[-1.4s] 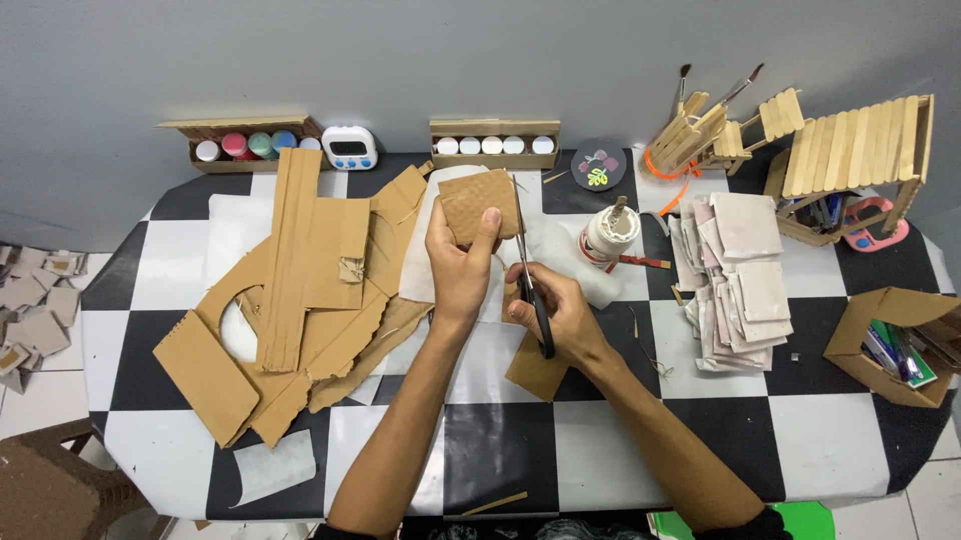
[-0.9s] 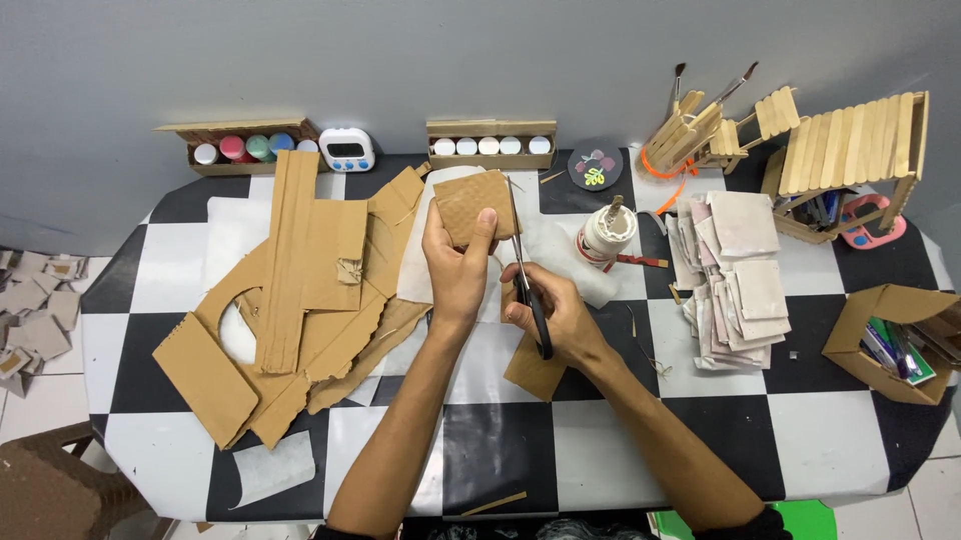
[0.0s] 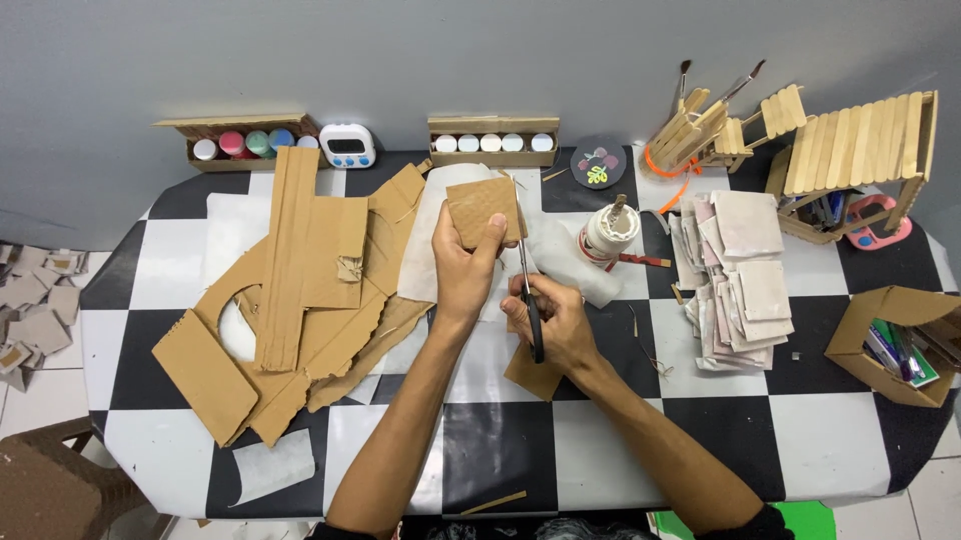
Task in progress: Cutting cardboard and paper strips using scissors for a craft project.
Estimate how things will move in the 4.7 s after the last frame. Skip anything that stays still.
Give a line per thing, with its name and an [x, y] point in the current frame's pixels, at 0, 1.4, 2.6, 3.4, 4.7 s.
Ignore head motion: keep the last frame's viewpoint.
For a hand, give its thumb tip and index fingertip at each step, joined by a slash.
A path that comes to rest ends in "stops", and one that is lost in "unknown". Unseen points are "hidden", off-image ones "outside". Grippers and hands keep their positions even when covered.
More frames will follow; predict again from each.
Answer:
black-handled scissors: [527, 293] [537, 285] [542, 284] [579, 257] [583, 252]
cardboard square with printed text: [483, 213] [498, 228] [505, 233] [489, 209] [475, 194]
left hand: [500, 214]/[488, 205] [514, 229]/[504, 217] [519, 235]/[509, 227] [464, 217]/[486, 225] [462, 213]/[466, 203]
right hand: [501, 296]/[508, 293] [507, 293]/[515, 302] [513, 287]/[522, 295] [539, 284]/[572, 250] [549, 276]/[576, 236]

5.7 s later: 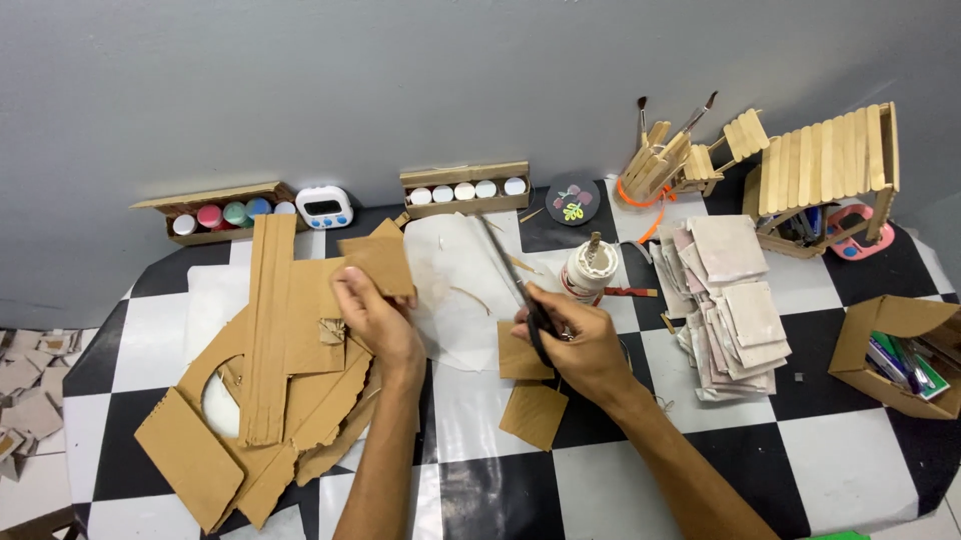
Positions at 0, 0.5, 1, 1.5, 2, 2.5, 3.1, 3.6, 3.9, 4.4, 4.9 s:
black-handled scissors: [526, 295] [476, 362] [480, 406] [477, 429] [475, 434] [491, 429] stops
cardboard square with printed text: [378, 267] [318, 259] [391, 269] [475, 283] [483, 312] [484, 329] hidden hidden hidden [476, 329] [468, 341]
plain cardboard square: [524, 351] [524, 351] [524, 351] [524, 351] [524, 351] [528, 352] [472, 329] [478, 334] [481, 334] [473, 383] [481, 422]
darker plain cardboard square: [533, 414] [533, 414] [533, 414] [533, 414] [533, 414] [533, 414] [533, 414] [546, 416] [546, 417] [567, 389] [555, 396]
left hand: [349, 270]/[367, 266] [287, 277]/[305, 267] [357, 282]/[363, 258] [463, 287]/[437, 230] [473, 297]/[475, 283] [516, 350]/[500, 319] [456, 295]/[470, 288] [470, 297]/[476, 302] [470, 298]/[478, 304] [496, 352]/[492, 342] [467, 309]/[461, 308]
right hand: [510, 330]/[520, 285] [509, 393]/[479, 351] [512, 435]/[491, 404] [521, 433]/[496, 422] [517, 430]/[497, 422] [524, 429]/[509, 421] [524, 412]/[509, 403] [554, 390]/[542, 386] [560, 402]/[540, 383] [577, 357]/[562, 346] [544, 348]/[528, 342]

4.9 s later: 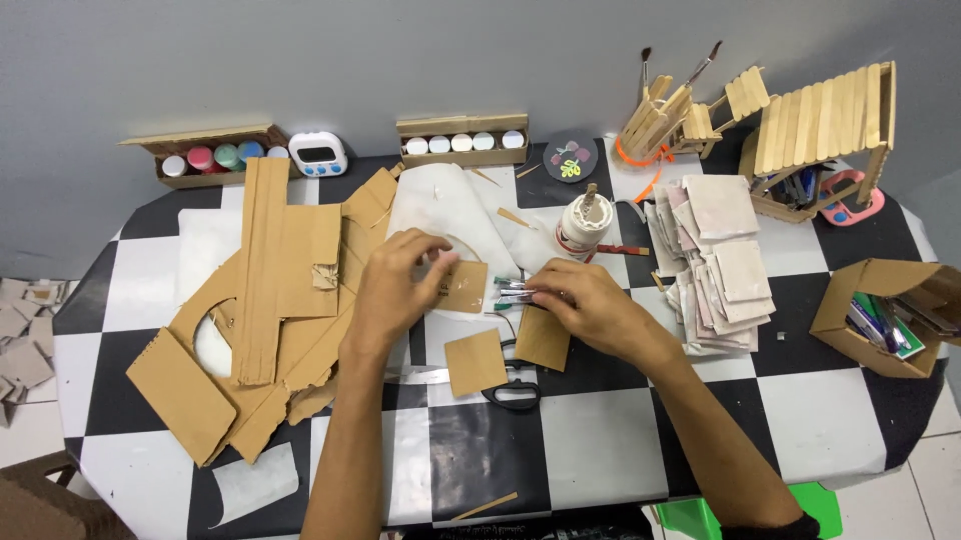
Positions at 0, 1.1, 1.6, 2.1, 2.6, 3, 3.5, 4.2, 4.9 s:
cardboard square with printed text: [459, 285] [454, 338] [501, 296] [483, 308] [473, 246] [493, 238] [493, 325] [445, 288] [449, 259]
darker plain cardboard square: [544, 337] hidden [551, 364] stops
large white paper sheet: [446, 220] [453, 244] [418, 243] [342, 277] [387, 255] [414, 253] [370, 281] [367, 263] [402, 203]
left hand: [459, 253]/[454, 252] [426, 230]/[417, 229] [399, 215]/[358, 175] [298, 222]/[300, 168] [326, 243]/[310, 187] [375, 265]/[352, 212] [329, 255]/[308, 234] [298, 238]/[340, 225] [450, 289]/[427, 261]
right hand: [534, 294]/[519, 288] [462, 367]/[464, 314] [508, 305]/[505, 298] [484, 300]/[476, 307] [480, 232]/[478, 234] [502, 234]/[495, 223] [486, 318]/[484, 303] [448, 287]/[449, 280] [454, 254]/[477, 245]

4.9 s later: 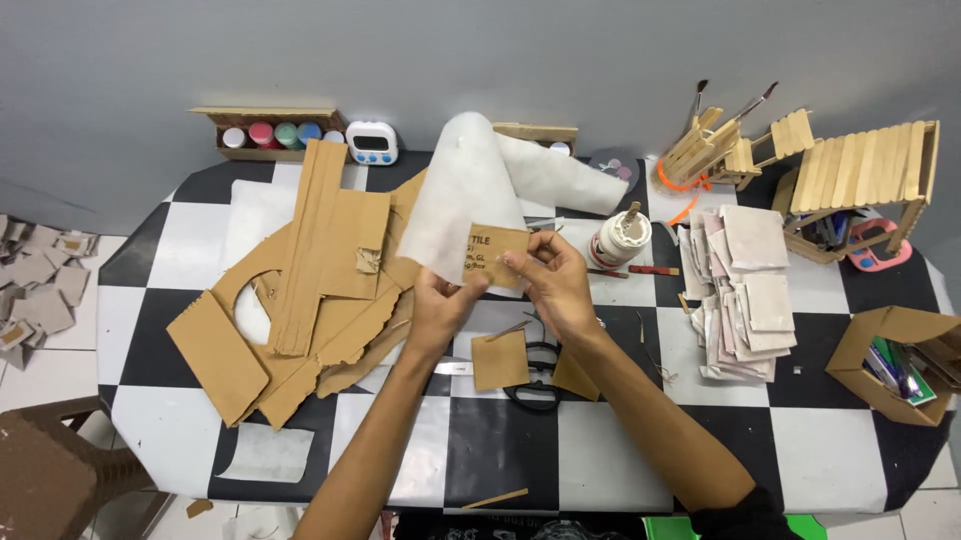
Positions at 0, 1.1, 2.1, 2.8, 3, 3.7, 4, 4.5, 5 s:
cardboard square with printed text: [495, 256] [489, 265] [487, 261] [449, 253] [445, 254] [388, 250] [413, 255] [413, 257] [437, 248]
large white paper sheet: [464, 198] [465, 198] [463, 198] [453, 194] [452, 195] [460, 236] [470, 230] [451, 214] [443, 209]
left hand: [494, 285]/[473, 256] [490, 264]/[470, 242] [479, 262]/[458, 239] [438, 246]/[412, 227] [426, 241]/[402, 226] [386, 226]/[372, 214] [417, 239]/[384, 220] [423, 237]/[381, 221] [415, 232]/[393, 229]
right hand: [504, 252]/[525, 247] [513, 263]/[530, 240] [518, 260]/[525, 237] [531, 254]/[521, 290] [513, 265]/[506, 271] [508, 248]/[502, 244] [526, 231]/[524, 222] [493, 231]/[495, 200] [433, 258]/[437, 244]

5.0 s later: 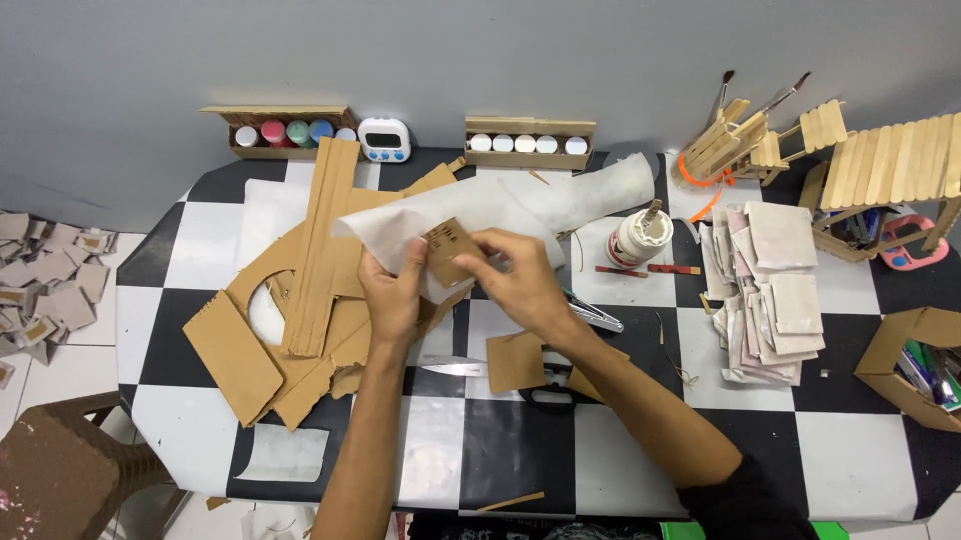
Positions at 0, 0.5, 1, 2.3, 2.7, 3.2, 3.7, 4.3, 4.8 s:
black-handled scissors: [517, 374] [517, 374] [517, 374] [517, 374] [517, 374] [517, 374] [517, 374] [521, 374] [562, 392]
cardboard square with printed text: [452, 251] [495, 249] [484, 244] [479, 253] [485, 259] [484, 262] [462, 250] stops
plain cardboard square: [515, 361] [515, 361] [515, 361] [515, 361] [515, 361] [515, 361] [515, 361] [515, 361] [543, 376]
large white paper sheet: [458, 210] [425, 226] [431, 201] [432, 198] [440, 197] [440, 198] [426, 194] stops
left hand: [430, 234]/[407, 231] [340, 231]/[355, 210] [454, 244]/[454, 220] [486, 259]/[470, 227] [495, 267]/[476, 229] [496, 262]/[480, 231] [464, 248]/[447, 225] [460, 243]/[446, 226] [456, 246]/[443, 229]
right hand: [448, 261]/[452, 246] [494, 247]/[492, 248] [483, 241]/[487, 228] [489, 246]/[496, 234] [494, 240]/[501, 226] [494, 241]/[500, 225] [539, 242]/[546, 256] [545, 389]/[540, 362] [604, 409]/[578, 369]

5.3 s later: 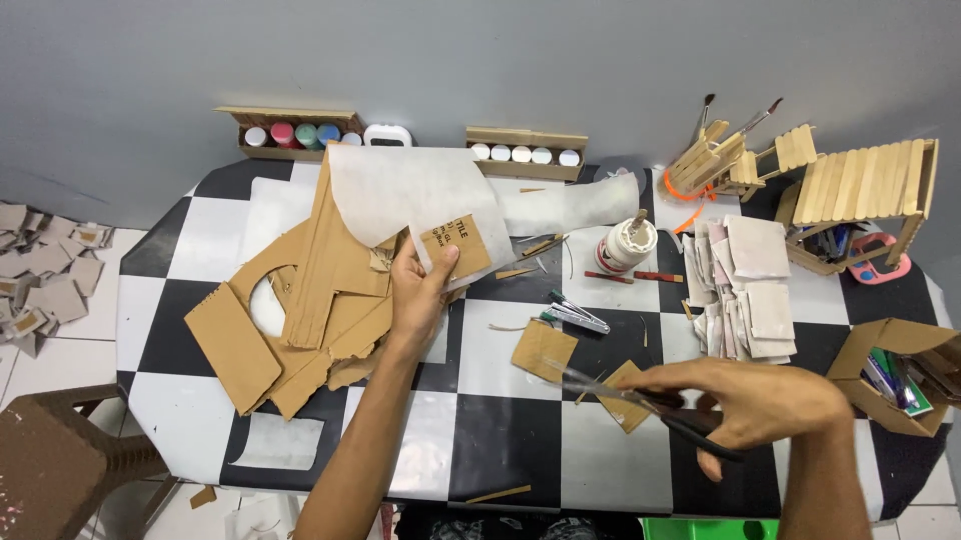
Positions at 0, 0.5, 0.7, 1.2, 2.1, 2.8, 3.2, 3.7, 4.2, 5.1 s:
black-handled scissors: [638, 399] [555, 335] [546, 323] [535, 310] stops
right hand: [690, 484]/[620, 387] [583, 392]/[547, 368] [564, 380]/[536, 351] [544, 365]/[517, 316] [547, 360]/[516, 323] [546, 358]/[520, 321] [543, 358]/[523, 324] [537, 353]/[524, 324] [535, 351]/[528, 329] [524, 344]/[519, 327]

